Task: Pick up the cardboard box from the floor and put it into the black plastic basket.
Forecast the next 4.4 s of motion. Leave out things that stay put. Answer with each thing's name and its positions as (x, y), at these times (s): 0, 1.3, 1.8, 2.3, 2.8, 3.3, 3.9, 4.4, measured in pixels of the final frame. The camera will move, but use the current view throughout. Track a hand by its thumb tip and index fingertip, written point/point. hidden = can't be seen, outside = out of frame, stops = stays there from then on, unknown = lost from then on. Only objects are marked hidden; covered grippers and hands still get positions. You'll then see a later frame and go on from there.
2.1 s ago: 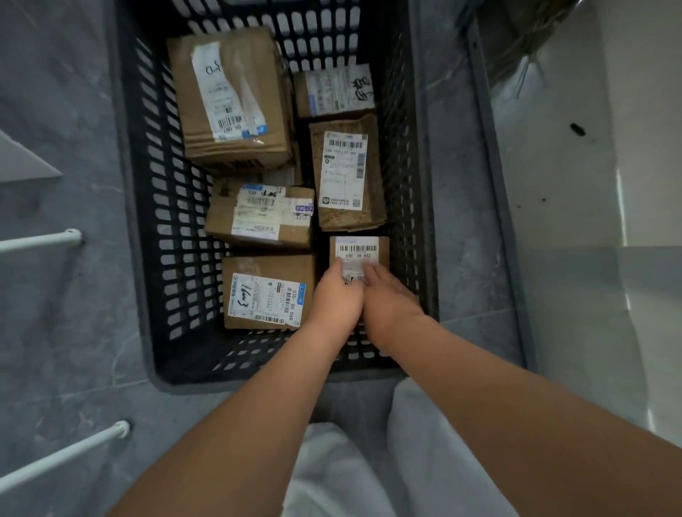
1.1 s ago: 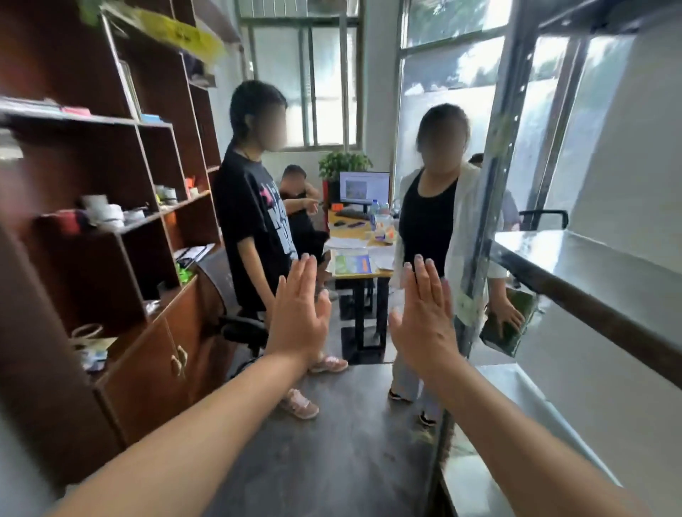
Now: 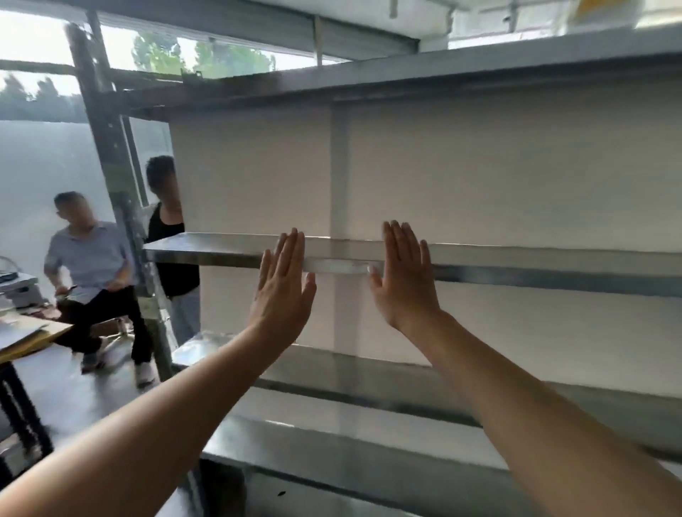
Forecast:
left hand: (310, 272)/(298, 233) outside outside outside outside outside outside outside

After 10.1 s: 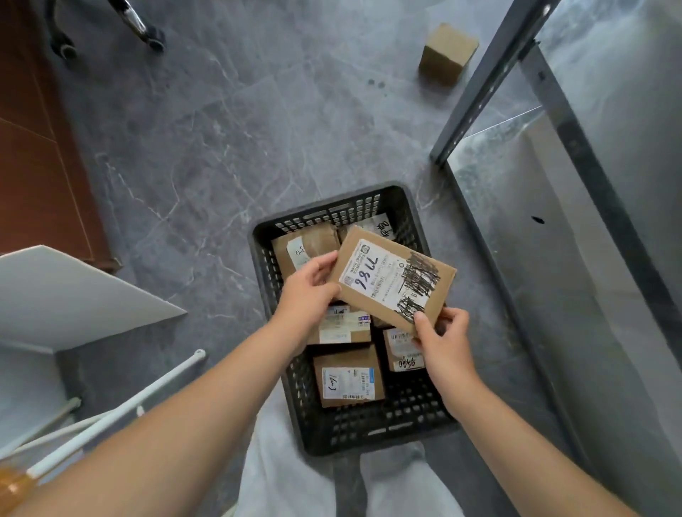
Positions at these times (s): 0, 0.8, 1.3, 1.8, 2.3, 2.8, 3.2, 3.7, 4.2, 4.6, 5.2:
cardboard box with scribbled-out label: (392, 279) (360, 246) (342, 223) hidden hidden hidden hidden hidden hidden hidden hidden
left hand: (338, 292)/(338, 252) (331, 257)/(350, 237) (315, 158)/(318, 110) unknown
right hand: (417, 311)/(432, 310) (352, 293)/(393, 282) (393, 175)/(411, 126) unknown

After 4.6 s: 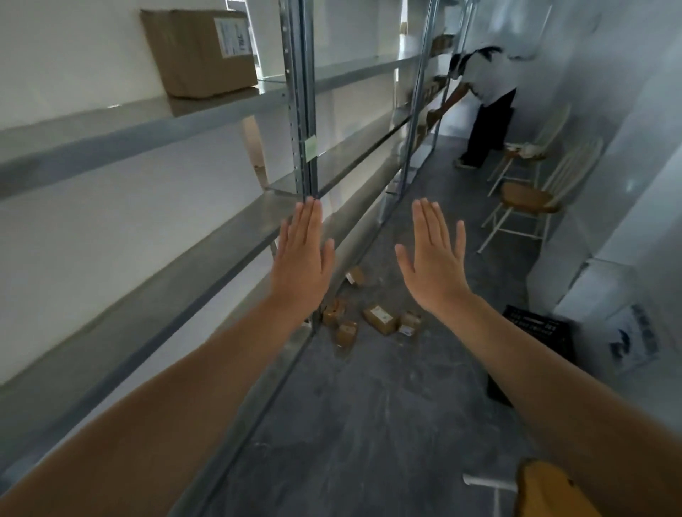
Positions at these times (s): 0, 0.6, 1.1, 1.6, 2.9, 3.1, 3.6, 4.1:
left hand: (327, 237)/(313, 201) (350, 205)/(347, 175) (415, 177)/(413, 150) (424, 180)/(419, 159) (384, 186)/(380, 176) (379, 198)/(373, 191) (383, 241)/(377, 238) (367, 287)/(362, 286)
right hand: (402, 242)/(422, 202) (394, 219)/(418, 186) (450, 182)/(472, 155) (465, 189)/(482, 171) (405, 191)/(417, 182) (404, 210)/(412, 200) (409, 254)/(413, 249) (395, 305)/(401, 306)

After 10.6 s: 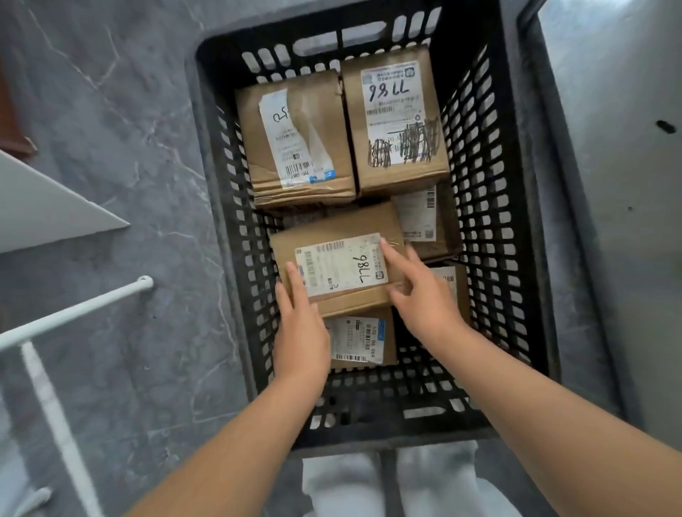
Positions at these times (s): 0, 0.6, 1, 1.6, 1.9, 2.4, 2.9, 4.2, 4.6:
left hand: (312, 301)/(289, 256) (310, 281)/(303, 253) unknown
right hand: (393, 287)/(384, 235) (395, 308)/(401, 236) unknown

